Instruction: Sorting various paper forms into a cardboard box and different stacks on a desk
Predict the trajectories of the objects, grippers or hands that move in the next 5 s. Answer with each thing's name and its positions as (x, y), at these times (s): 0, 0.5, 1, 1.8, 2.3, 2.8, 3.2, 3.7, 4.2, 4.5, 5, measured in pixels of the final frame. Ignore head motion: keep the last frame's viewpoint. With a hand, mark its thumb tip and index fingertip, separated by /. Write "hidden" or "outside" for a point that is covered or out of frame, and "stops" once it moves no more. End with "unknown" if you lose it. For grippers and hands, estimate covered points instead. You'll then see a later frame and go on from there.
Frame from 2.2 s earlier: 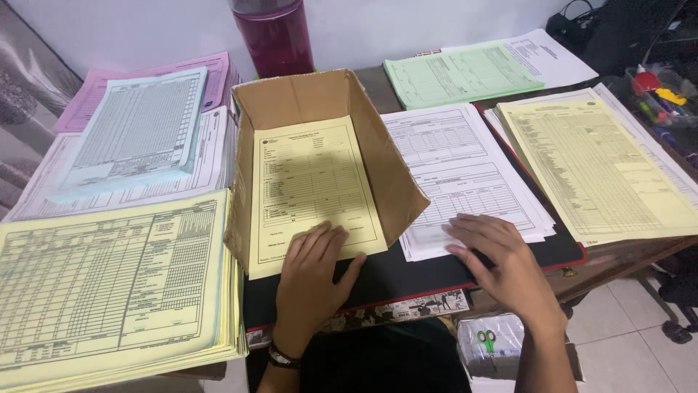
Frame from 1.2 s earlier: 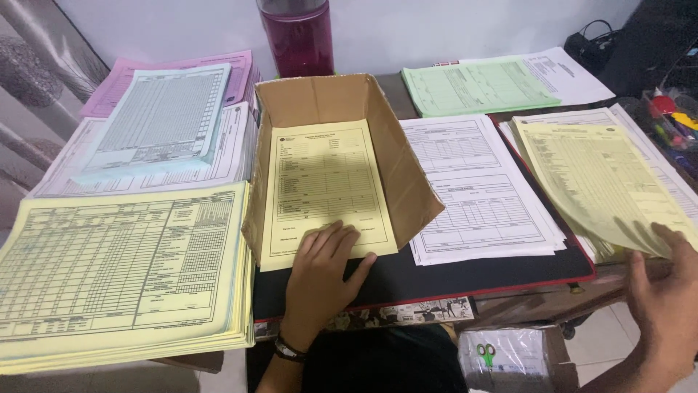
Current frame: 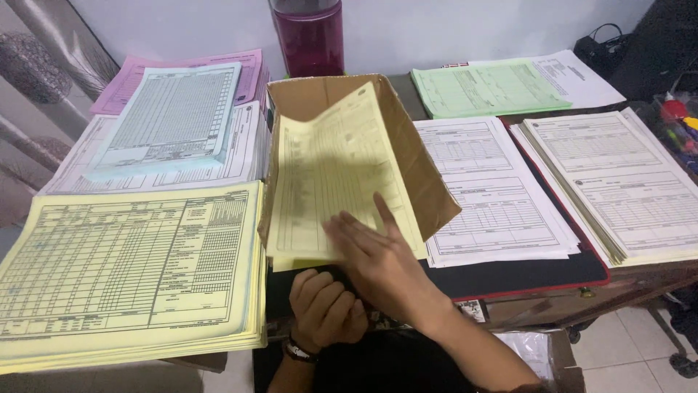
white two-table form: (613, 179) (613, 179) (613, 179) (617, 181) (623, 179) (623, 180) (622, 181) (621, 179) (619, 179) (629, 184) (628, 183)
left hand: (357, 302)/(352, 296) (399, 281)/(379, 255) (377, 258)/(370, 247) (375, 255)/(373, 245) (377, 257)/(370, 242) (377, 257)/(370, 242) (376, 257)/(369, 242) (380, 257)/(371, 239) (377, 257)/(368, 242) stops
right hand: (347, 253)/(329, 226) (512, 248)/(518, 218) (648, 267)/(623, 241) (657, 258)/(661, 244) (657, 255)/(656, 240) unknown

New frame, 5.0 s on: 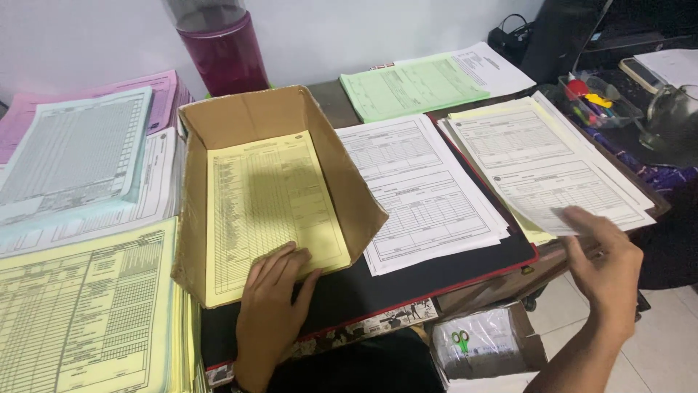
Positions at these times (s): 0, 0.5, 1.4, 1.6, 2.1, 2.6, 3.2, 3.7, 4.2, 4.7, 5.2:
white two-table form: (542, 164) (497, 165) (414, 191) stops
yellow two-table form: hidden (559, 172) (559, 172) (559, 172) (521, 182) (528, 179) (492, 173) (253, 202) (259, 212) (269, 213) (269, 213)
white landscape table form: hidden hidden hidden hidden hidden hidden (494, 195) (494, 195) (494, 195) (494, 195) (512, 185)
left hand: (319, 272)/(310, 258) (321, 271)/(313, 258) (320, 274)/(311, 260) (317, 274)/(308, 261) (314, 272)/(307, 261) (317, 272)/(309, 259) (314, 272)/(307, 263) (308, 287)/(303, 280) (309, 285)/(302, 276) (312, 271)/(305, 262) (316, 273)/(307, 261)
right hand: (575, 240)/(566, 213) (575, 230)/(549, 205) (463, 249)/(466, 219) (527, 251)/(540, 219) (566, 227)/(558, 224) (560, 223)/(572, 222) (560, 212)/(547, 201) (305, 270)/(281, 255) (323, 304)/(311, 272) (534, 235)/(544, 222) (565, 236)/(553, 224)

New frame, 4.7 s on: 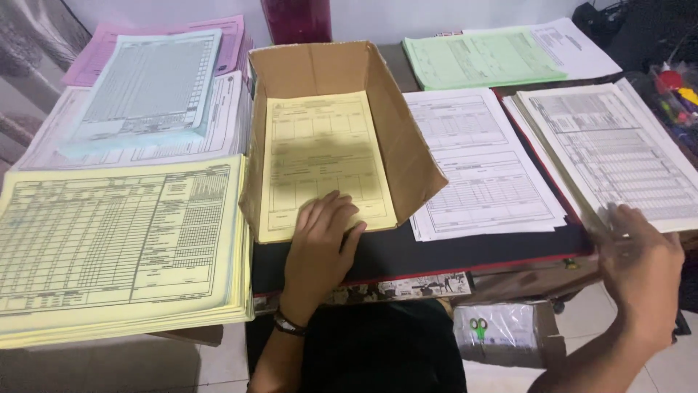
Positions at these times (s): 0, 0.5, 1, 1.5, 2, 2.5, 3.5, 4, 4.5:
white landscape table form: (609, 151) (607, 153) (606, 152) (609, 153) (613, 151) (616, 156) (502, 145) (480, 157) (481, 159)
right hand: (594, 227)/(609, 215) (628, 234)/(616, 220) (628, 232)/(621, 228) (632, 223)/(632, 225) (635, 218)/(644, 215) (624, 219)/(627, 220) (525, 219)/(500, 192) (483, 223)/(480, 201) (600, 240)/(605, 207)

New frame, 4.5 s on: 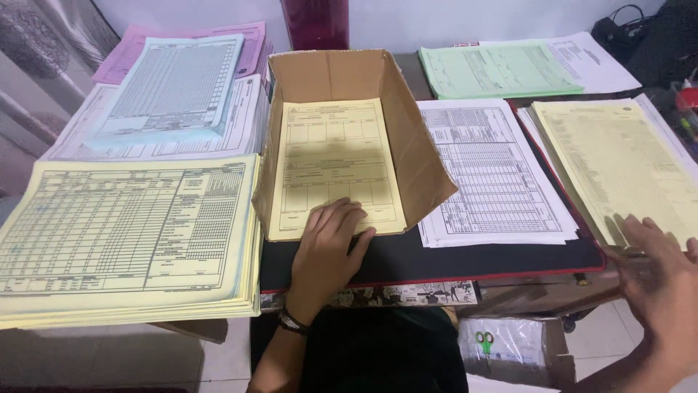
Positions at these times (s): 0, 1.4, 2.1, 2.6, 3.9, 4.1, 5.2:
yellow checklist form: (624, 169) (621, 171) (583, 131) (357, 134) (333, 165) stops
left hand: (373, 229)/(364, 217) (374, 230)/(365, 220) (376, 228)/(366, 216) (370, 235)/(362, 232) (370, 234)/(362, 217) stops
right hand: (612, 257)/(619, 223) (648, 240)/(672, 220) (640, 196)/(626, 178) (377, 203)/(358, 185) (620, 253)/(612, 226) (622, 235)/(620, 225) (619, 237)/(628, 242)

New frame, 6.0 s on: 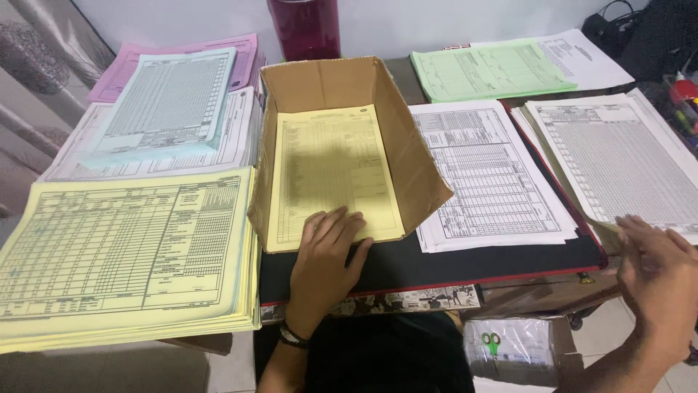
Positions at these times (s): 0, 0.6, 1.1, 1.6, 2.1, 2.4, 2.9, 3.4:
white dense grid form: (616, 162) (617, 163) (624, 165) (624, 169) (550, 142) (492, 161) (488, 163) (481, 166)
right hand: (624, 238)/(615, 226) (640, 229)/(651, 207) (643, 225)/(652, 224) (659, 244)/(666, 217) (575, 233)/(556, 197) (508, 225)/(485, 209) (491, 228)/(480, 218) (621, 242)/(624, 212)

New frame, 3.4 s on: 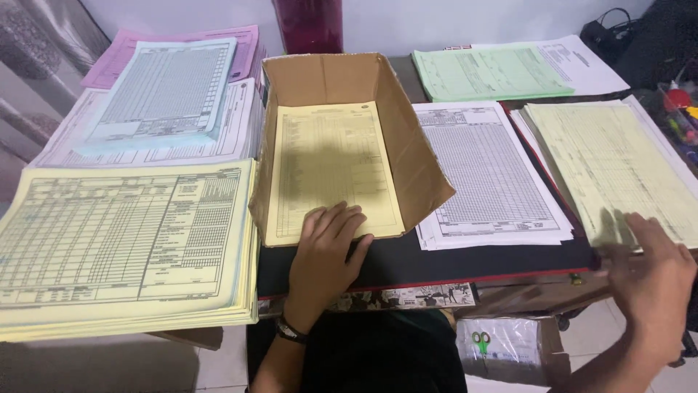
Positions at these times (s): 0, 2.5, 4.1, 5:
pale yellow lined form: (613, 169) (336, 149) (338, 168) (338, 168)
white ledger form: hidden (569, 160) (602, 165) hidden
left hand: (371, 235)/(363, 220) (474, 365)/(493, 348) (359, 236)/(355, 216) (362, 234)/(357, 214)
right hand: (614, 248)/(619, 219) (357, 216)/(336, 201) (634, 242)/(628, 238) unknown

